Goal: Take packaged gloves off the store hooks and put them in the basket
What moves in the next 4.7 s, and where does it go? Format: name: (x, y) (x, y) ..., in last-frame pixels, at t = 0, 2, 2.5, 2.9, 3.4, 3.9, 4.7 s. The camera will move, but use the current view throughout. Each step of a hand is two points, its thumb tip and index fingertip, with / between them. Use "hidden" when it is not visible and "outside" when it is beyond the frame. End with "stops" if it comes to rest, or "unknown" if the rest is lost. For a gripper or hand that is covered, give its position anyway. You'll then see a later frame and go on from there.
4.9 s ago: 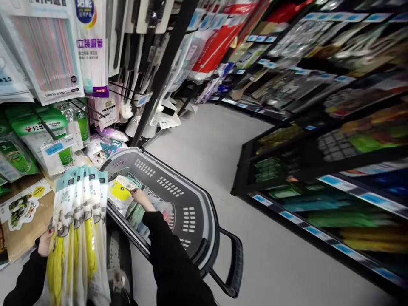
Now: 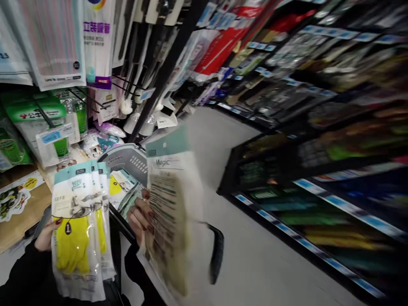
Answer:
stack of packaged yellow gloves: (80, 234) (77, 223) (78, 220) (79, 222) (89, 224) (67, 221) (74, 225)
pack of yellow gloves: hidden (66, 227) (69, 223) (70, 225) (86, 228) (98, 225) (193, 216)
left hand: (62, 220)/(65, 206) (61, 217)/(61, 205) (63, 213)/(63, 203) (63, 216)/(63, 205) (72, 217)/(74, 203) (69, 217)/(71, 212) (61, 215)/(62, 203)

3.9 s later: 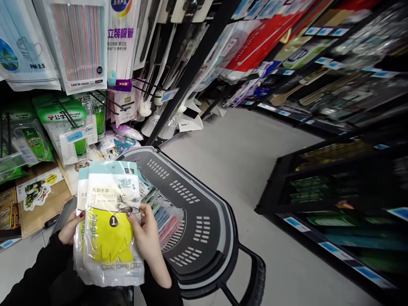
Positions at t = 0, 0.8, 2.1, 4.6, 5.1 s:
stack of packaged yellow gloves: (83, 217) (89, 222) (97, 225) (97, 221) (102, 224)
pack of yellow gloves: (113, 225) (224, 231) hidden (146, 187) hidden
pack of yellow gloves: hidden hidden hidden (229, 239) (148, 188)
left hand: (85, 213)/(87, 208) (78, 210)/(78, 200) (80, 210)/(83, 205) (86, 208)/(85, 197) (86, 209)/(87, 202)
right hand: (130, 212)/(133, 210) (210, 211)/(184, 201) unknown

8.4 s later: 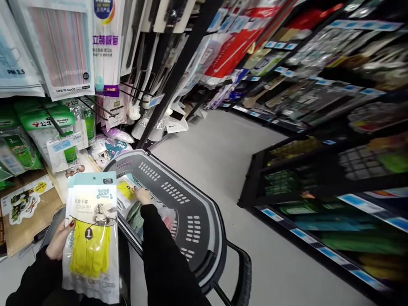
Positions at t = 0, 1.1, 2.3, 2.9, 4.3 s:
pack of yellow gloves: (91, 238) (213, 254) (140, 198) (127, 189) (137, 195)
pack of yellow gloves: hidden (90, 237) (90, 235) (89, 234) (222, 252)
right hand: (131, 183)/(131, 187) (186, 217)/(164, 208) (151, 188)/(150, 189) (135, 183)/(138, 183) (171, 211)/(172, 205)

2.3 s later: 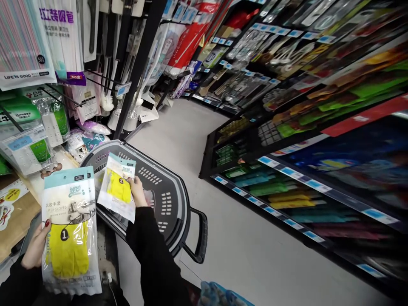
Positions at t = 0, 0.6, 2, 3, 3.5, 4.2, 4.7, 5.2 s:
stack of packaged yellow gloves: (70, 233) (69, 233) (71, 229) (65, 232) (74, 231) (76, 226) (112, 207) (104, 216)
pack of yellow gloves: (119, 186) (107, 180) (111, 184) hidden hidden hidden hidden hidden
pack of yellow gloves: (70, 233) (69, 232) (181, 217) (109, 214) (107, 194) (105, 178) hidden hidden
left hand: (52, 218)/(54, 209) (50, 218)/(55, 210) (58, 225)/(58, 213) (60, 225)/(61, 215) (59, 225)/(63, 214) (60, 220)/(48, 199) (103, 247)/(111, 217) (81, 227)/(86, 218)
right hand: (128, 175)/(127, 176) (114, 173)/(116, 173) (142, 192)/(143, 187) (123, 186)/(122, 178) unknown

